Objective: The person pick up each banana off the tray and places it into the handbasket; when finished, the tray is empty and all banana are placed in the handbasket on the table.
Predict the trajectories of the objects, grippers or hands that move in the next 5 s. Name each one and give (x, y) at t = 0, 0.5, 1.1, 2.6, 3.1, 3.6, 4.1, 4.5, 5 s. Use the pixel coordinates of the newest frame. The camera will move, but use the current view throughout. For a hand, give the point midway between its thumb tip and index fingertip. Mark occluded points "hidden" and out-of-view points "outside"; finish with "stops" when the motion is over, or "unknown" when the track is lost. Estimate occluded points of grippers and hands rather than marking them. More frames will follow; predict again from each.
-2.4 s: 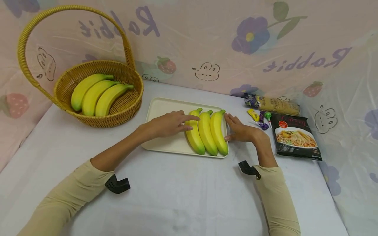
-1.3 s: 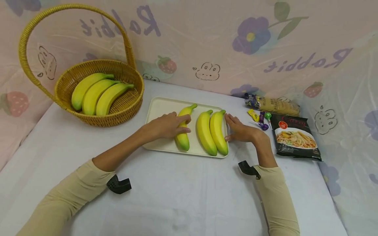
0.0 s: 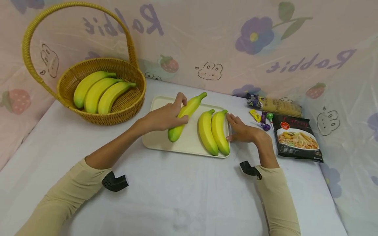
yellow banana: (184, 115) (180, 113) (173, 103) (118, 71) (98, 65) (87, 68) (82, 75) (78, 75) (77, 75)
left hand: (188, 112) (188, 104) (181, 95) (124, 64) (102, 58) (90, 62) (85, 69) (78, 67) (82, 68)

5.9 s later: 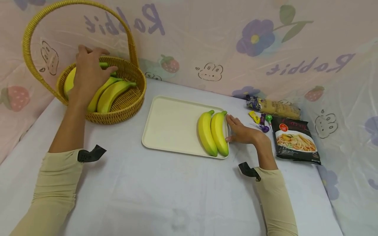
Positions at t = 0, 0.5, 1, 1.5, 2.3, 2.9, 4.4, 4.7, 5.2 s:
yellow banana: (205, 133) (205, 133) (205, 133) (205, 133) (204, 132) (193, 127) (175, 99) (150, 79) (110, 72)
left hand: (111, 58) (146, 67) (173, 83) (197, 110) (206, 134) (199, 132) (182, 94) (156, 70) (113, 69)

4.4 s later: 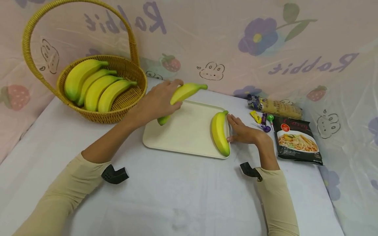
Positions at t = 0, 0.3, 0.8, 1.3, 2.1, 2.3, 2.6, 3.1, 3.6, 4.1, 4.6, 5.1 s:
yellow banana: (176, 99) (151, 78) (111, 71) (95, 78) (91, 79) stops
left hand: (183, 93) (158, 69) (114, 68) (97, 79) (97, 77) (98, 75) (116, 65) (163, 75) (198, 87) (215, 109) (223, 131) (225, 139)

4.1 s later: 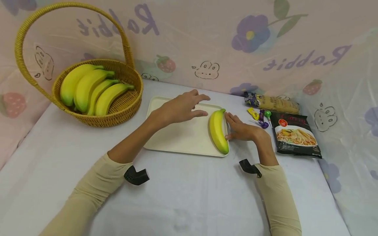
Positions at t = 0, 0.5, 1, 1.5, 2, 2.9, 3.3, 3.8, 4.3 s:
yellow banana: (216, 131) (216, 131) (217, 131) (205, 127) (198, 122) (181, 103) (158, 83) (113, 78) (102, 84)
left hand: (210, 108) (220, 129) (222, 137) (212, 134) (207, 118) (196, 95) (171, 74) (120, 70) (107, 79)

